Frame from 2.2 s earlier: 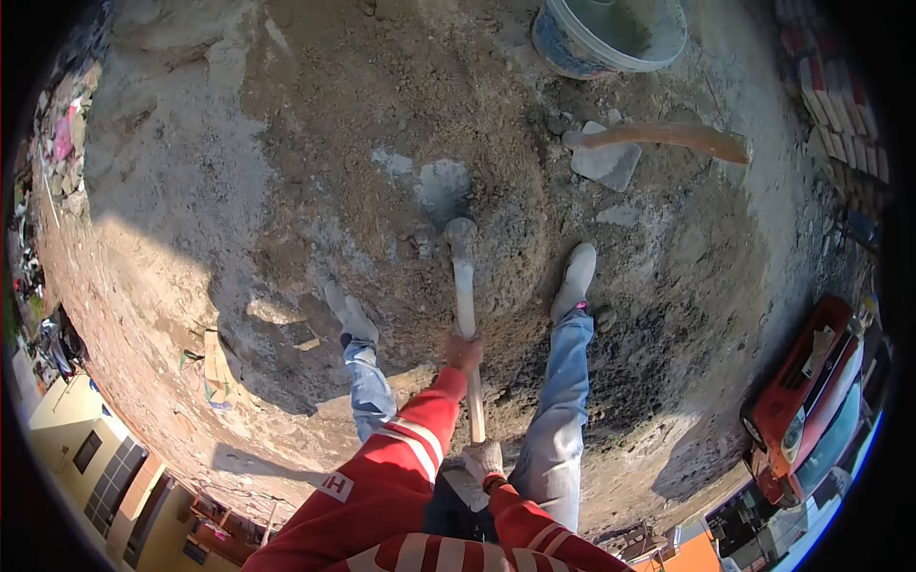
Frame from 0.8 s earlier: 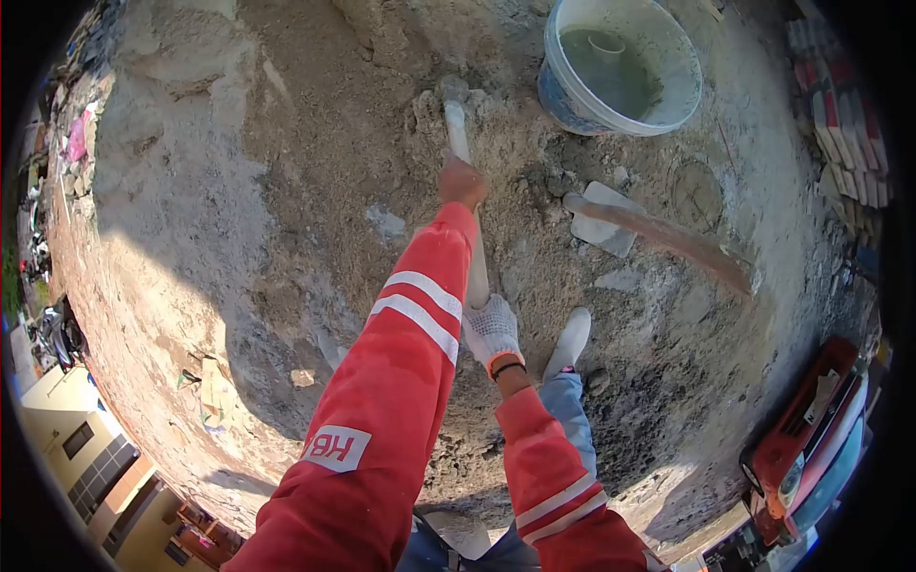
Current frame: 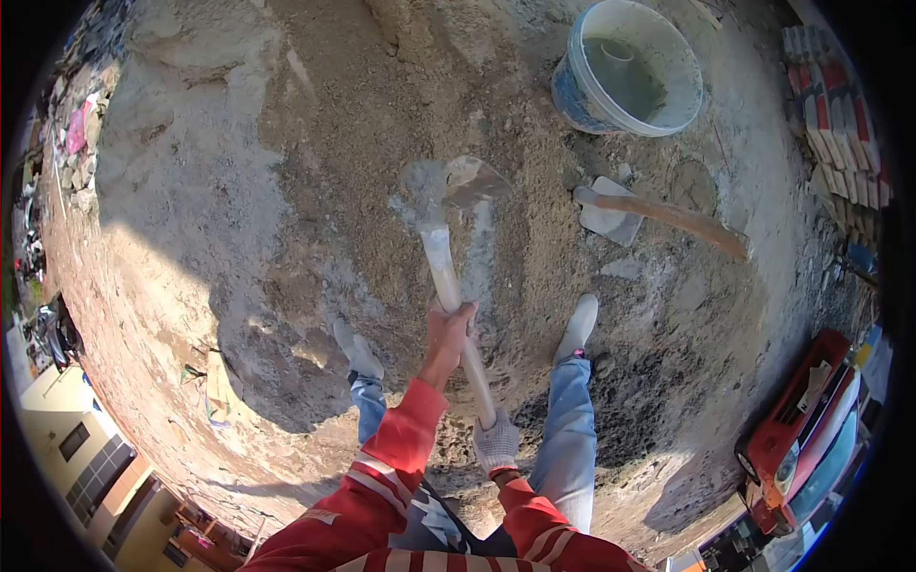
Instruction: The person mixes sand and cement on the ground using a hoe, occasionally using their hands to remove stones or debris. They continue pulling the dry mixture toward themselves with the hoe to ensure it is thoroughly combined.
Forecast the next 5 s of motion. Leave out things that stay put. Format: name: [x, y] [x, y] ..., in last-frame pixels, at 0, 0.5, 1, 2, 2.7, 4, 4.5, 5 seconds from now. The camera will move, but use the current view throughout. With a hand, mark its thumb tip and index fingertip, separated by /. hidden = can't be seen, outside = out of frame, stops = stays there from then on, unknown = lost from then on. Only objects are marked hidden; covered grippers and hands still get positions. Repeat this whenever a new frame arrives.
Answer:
hoe with pale wooden handle: [444, 279] [515, 148] [491, 336] [544, 137] [523, 313] [441, 254] [443, 298] [434, 314]
left hand: [475, 302]/[464, 305] [543, 178]/[500, 165] [506, 325]/[499, 326] [551, 156]/[523, 136] [539, 321]/[530, 318] [456, 270]/[435, 256] [395, 381]/[417, 349] [157, 476]/[168, 467]
right hand: [478, 419]/[491, 416] [549, 215]/[562, 209] [535, 457]/[554, 444] [544, 226]/[544, 235] [524, 442]/[534, 442] [449, 386]/[459, 384] [446, 418]/[451, 420] [444, 415]/[451, 419]

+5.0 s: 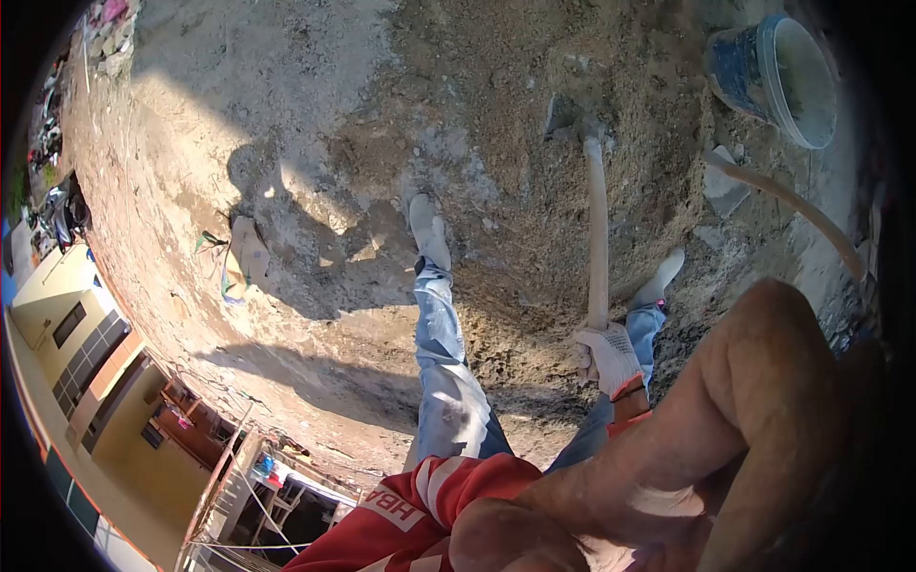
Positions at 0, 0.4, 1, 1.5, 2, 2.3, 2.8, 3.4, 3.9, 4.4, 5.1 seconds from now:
hoe with pale wooden handle: [598, 214] [600, 215] [604, 181] [590, 347] [371, 128] [426, 173] [536, 332] [338, 71] [393, 122] [511, 323] [459, 14]
right hand: [580, 331]/[586, 337] [578, 333]/[585, 340] [572, 340]/[575, 343] [638, 472]/[649, 461] [461, 251]/[475, 235] [479, 293]/[495, 283] [613, 431]/[624, 421] [399, 165]/[412, 146] [430, 227]/[452, 206] [585, 427]/[596, 407] [552, 152]/[571, 133]

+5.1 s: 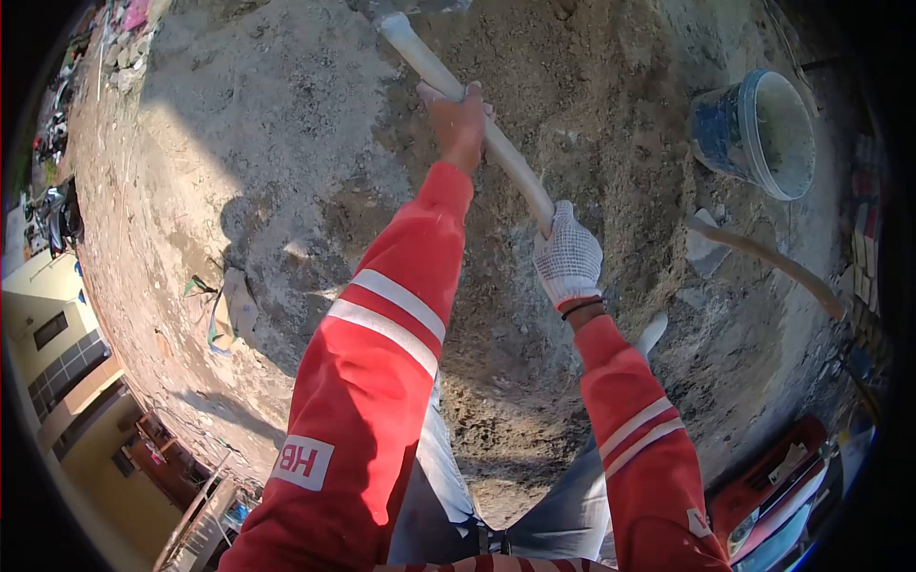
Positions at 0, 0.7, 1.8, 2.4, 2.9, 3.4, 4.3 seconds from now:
hoe with pale wooden handle: [461, 97] [476, 238] [488, 184] [561, 349] [578, 287] [591, 165] [568, 343]
left hand: [475, 85]/[449, 84] [497, 251]/[472, 247] [500, 171]/[486, 173] [579, 361]/[561, 355] [615, 309]/[604, 307] [601, 199]/[563, 170] [606, 352]/[597, 359]
right hand: [542, 236]/[560, 217] [528, 344]/[541, 335] [508, 321]/[524, 308] [569, 489]/[583, 476] [617, 434]/[630, 425] [600, 262]/[615, 256] [613, 471]/[623, 459]

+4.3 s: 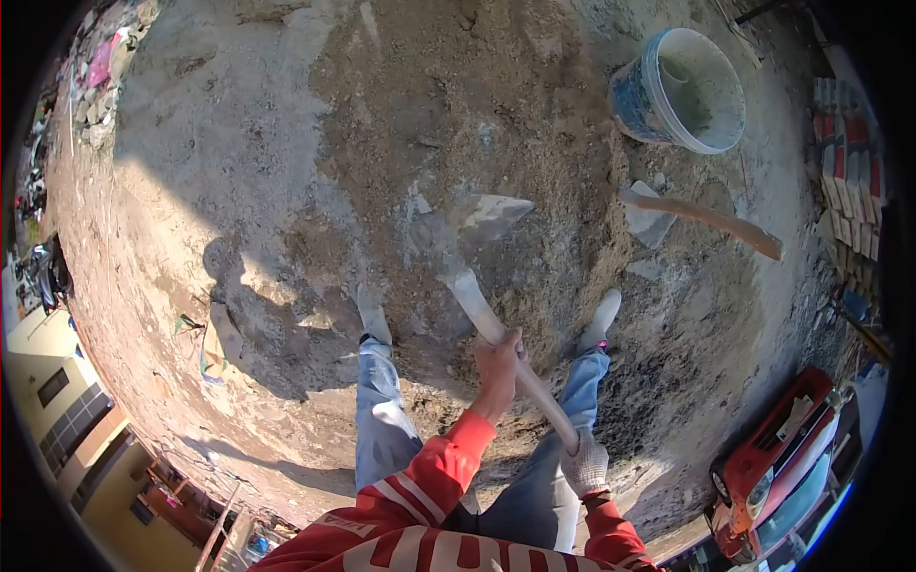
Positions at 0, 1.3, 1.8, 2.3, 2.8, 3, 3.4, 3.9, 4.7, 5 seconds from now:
hoe with pale wooden handle: [491, 326] [446, 387] [327, 263] [426, 408] [368, 313] [377, 260] [438, 381] [492, 400] [528, 408] [516, 445]
left hand: [521, 329]/[513, 336] [456, 374]/[456, 381] [341, 250]/[340, 257] [419, 373]/[417, 378] [353, 284]/[351, 287] [390, 250]/[389, 254] [444, 363]/[443, 367] [492, 373]/[485, 375] [530, 373]/[524, 375] [510, 392]/[502, 399]
right hand: [566, 446]/[575, 433] [546, 469]/[556, 456] [348, 350]/[362, 340] [496, 496]/[512, 479] [479, 389]/[488, 373] [434, 339]/[445, 328] [482, 460]/[496, 448] [574, 480]/[582, 471] [556, 524]/[570, 513] [649, 386]/[680, 362]

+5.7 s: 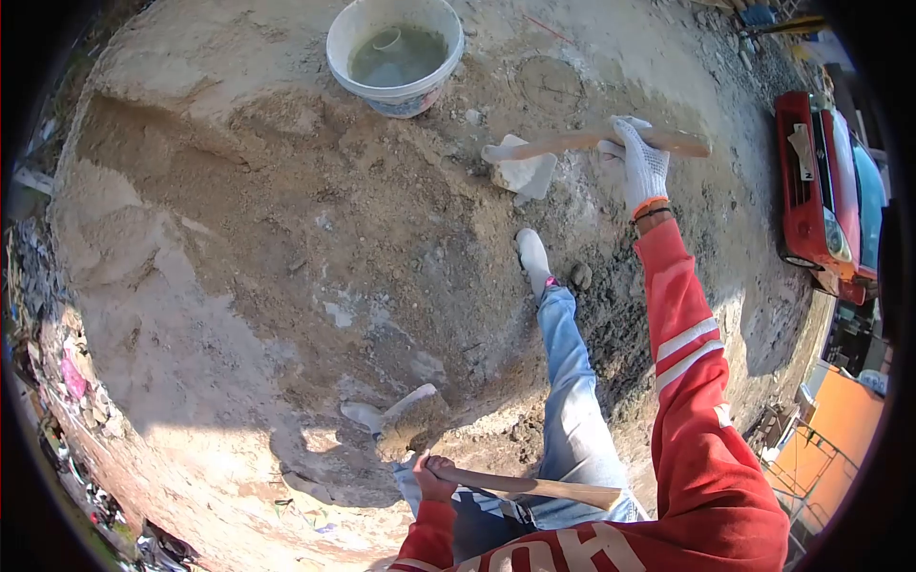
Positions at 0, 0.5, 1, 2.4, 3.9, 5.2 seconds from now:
hoe with pale wooden handle: [472, 478] [464, 431] [363, 370] [151, 404] [74, 220] hidden
left hand: [425, 452]/[425, 463] [413, 395]/[413, 404] [307, 470]/[305, 454] [153, 384]/[188, 379] [92, 198]/[92, 211] unknown
right hand: [621, 122]/[620, 119] [524, 325]/[532, 296] [388, 413]/[404, 390] [195, 515]/[185, 483] [70, 285]/[84, 288] unknown

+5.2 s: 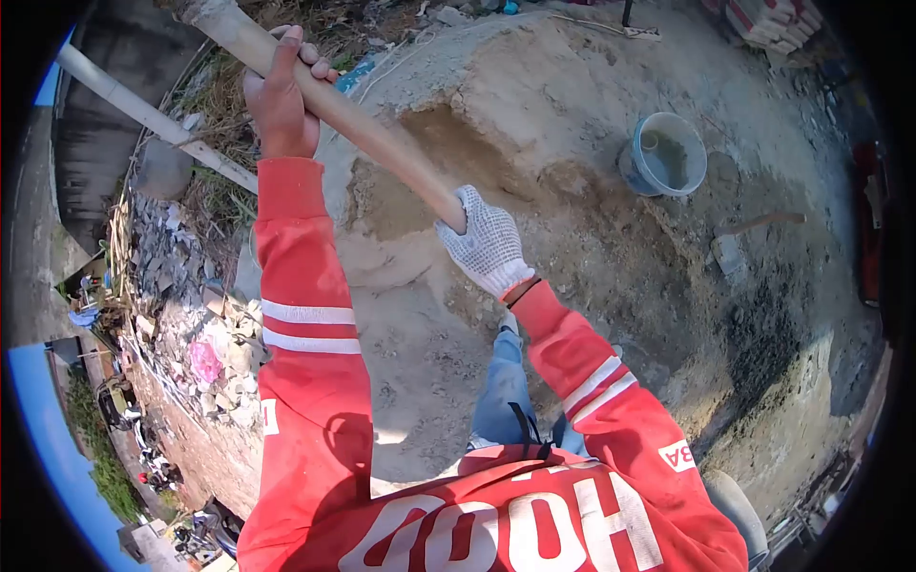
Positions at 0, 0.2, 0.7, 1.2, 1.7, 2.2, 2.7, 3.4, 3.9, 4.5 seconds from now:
hoe with pale wooden handle: [308, 86] [312, 138] [419, 231] [624, 392] [626, 391] [278, 179] [379, 235] [626, 392] [585, 346] [268, 187]
left hand: [294, 32]/[292, 36] [357, 151]/[358, 158] [451, 242]/[449, 248] [614, 354]/[611, 362] [632, 360]/[625, 366] [250, 133]/[250, 140] [422, 247]/[421, 252] [609, 352]/[605, 360] [585, 308]/[580, 315] [299, 183]/[294, 188]
right hand: [443, 229]/[457, 205] [389, 225]/[401, 210] [449, 281]/[458, 280] [661, 467]/[669, 462] [645, 469]/[654, 465] [417, 268]/[429, 252] [414, 278]/[427, 272] [681, 463]/[683, 463] [626, 434]/[632, 428] [345, 227]/[355, 215]

